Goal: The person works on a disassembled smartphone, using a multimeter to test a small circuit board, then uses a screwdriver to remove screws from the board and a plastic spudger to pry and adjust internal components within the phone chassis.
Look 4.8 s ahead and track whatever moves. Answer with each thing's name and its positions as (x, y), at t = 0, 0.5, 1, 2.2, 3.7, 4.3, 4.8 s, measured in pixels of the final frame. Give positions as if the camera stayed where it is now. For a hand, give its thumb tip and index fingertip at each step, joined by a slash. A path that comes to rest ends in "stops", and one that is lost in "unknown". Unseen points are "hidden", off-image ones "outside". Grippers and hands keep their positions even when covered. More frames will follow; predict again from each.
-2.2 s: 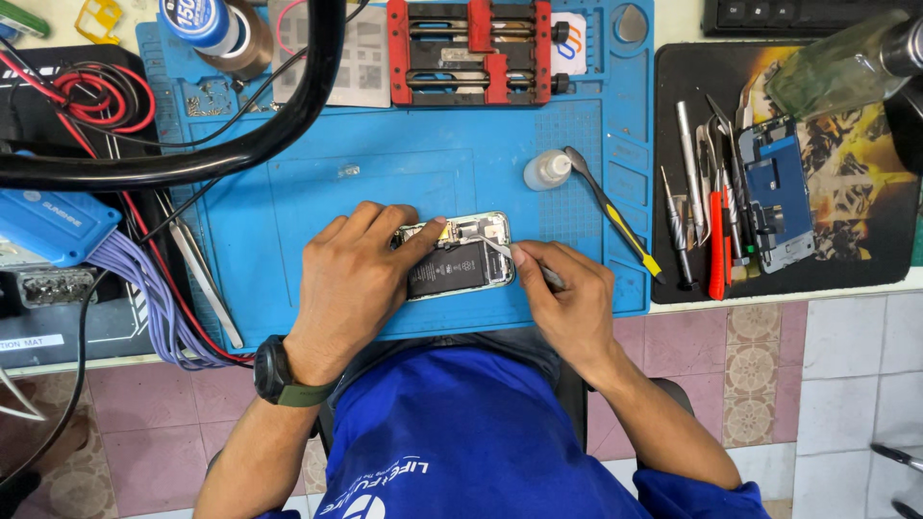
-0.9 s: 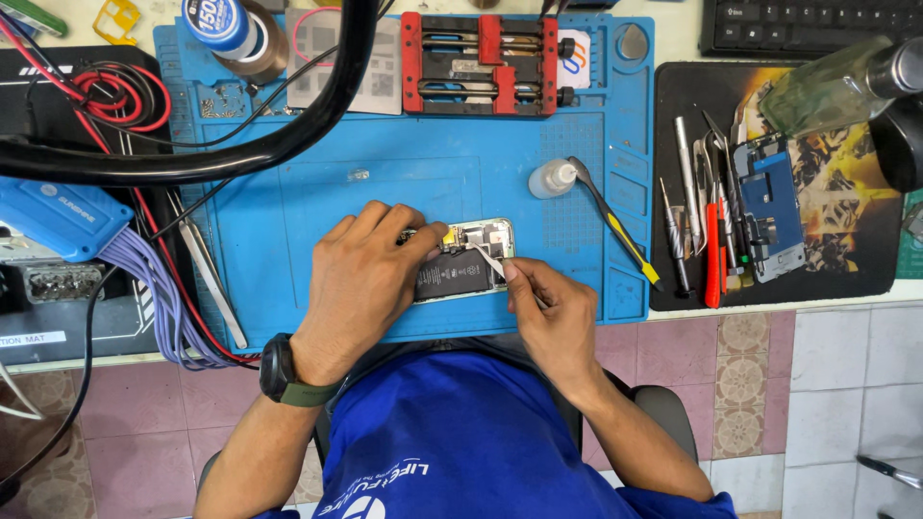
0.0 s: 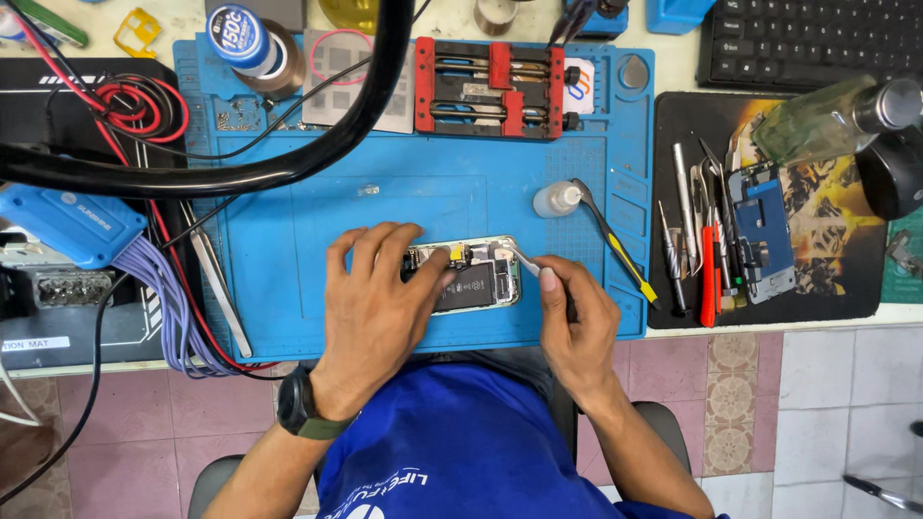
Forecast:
curved metal tweezers: (537, 271) (490, 299) (480, 300) (486, 294) (495, 287) (496, 316) (494, 303)
left hand: (449, 283)/(446, 250) (464, 311)/(438, 255) stops
right hand: (536, 275)/(537, 261) (487, 297)/(476, 259) (476, 297)/(464, 258) (490, 288)/(477, 252) (510, 293)/(482, 251) (507, 316)/(478, 271) (495, 303)/(478, 265)

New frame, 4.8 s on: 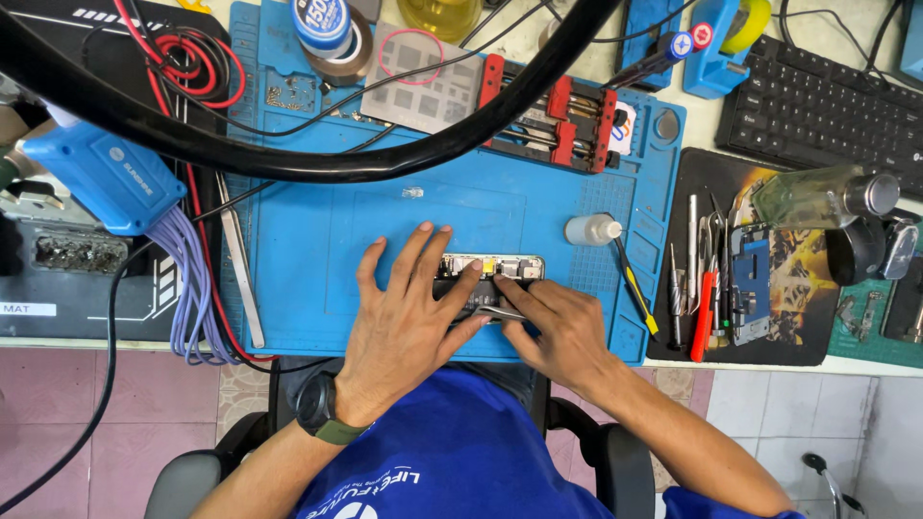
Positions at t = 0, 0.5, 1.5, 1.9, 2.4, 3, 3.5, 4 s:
right hand: (510, 315)/(501, 277) (508, 311)/(503, 275) (508, 313)/(503, 270) (513, 309)/(502, 270) (520, 316)/(509, 276) (527, 313)/(512, 274) stops

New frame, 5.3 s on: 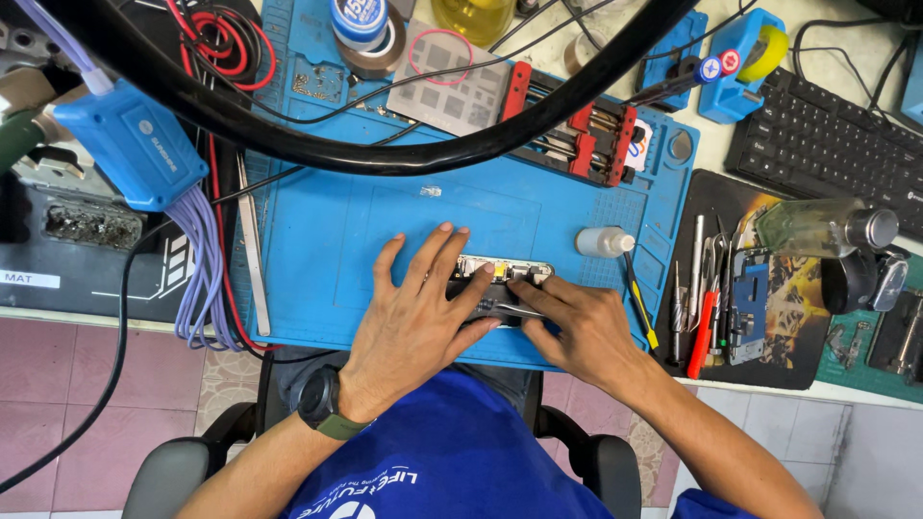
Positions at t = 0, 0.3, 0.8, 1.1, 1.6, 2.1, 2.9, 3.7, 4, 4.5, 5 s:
opened smartphone chassis: (495, 290) (496, 291) (494, 289) (491, 288) (491, 290) (491, 290) (489, 291) (480, 292) stops
curved metal tweezers: (522, 310) (520, 310) (527, 313) (520, 317) (519, 309) (509, 303) (512, 305) (514, 307) (511, 308) (483, 319) (474, 312)
left hand: (496, 326)/(482, 272) (498, 326)/(482, 272) (493, 326)/(483, 271) (491, 326)/(482, 269) (492, 326)/(482, 269) (493, 322)/(482, 267) (492, 323)/(484, 265) (464, 321)/(452, 282) (437, 319)/(429, 287) (448, 327)/(440, 285) (440, 319)/(431, 292)
right hand: (527, 318)/(515, 281) (524, 315)/(512, 281) (533, 318)/(520, 275) (524, 319)/(509, 270) (522, 311)/(507, 271) (516, 309)/(505, 267) (518, 313)/(505, 270) (517, 310)/(502, 269) (516, 311)/(501, 266) (475, 308)/(469, 272) (461, 297)/(459, 277)

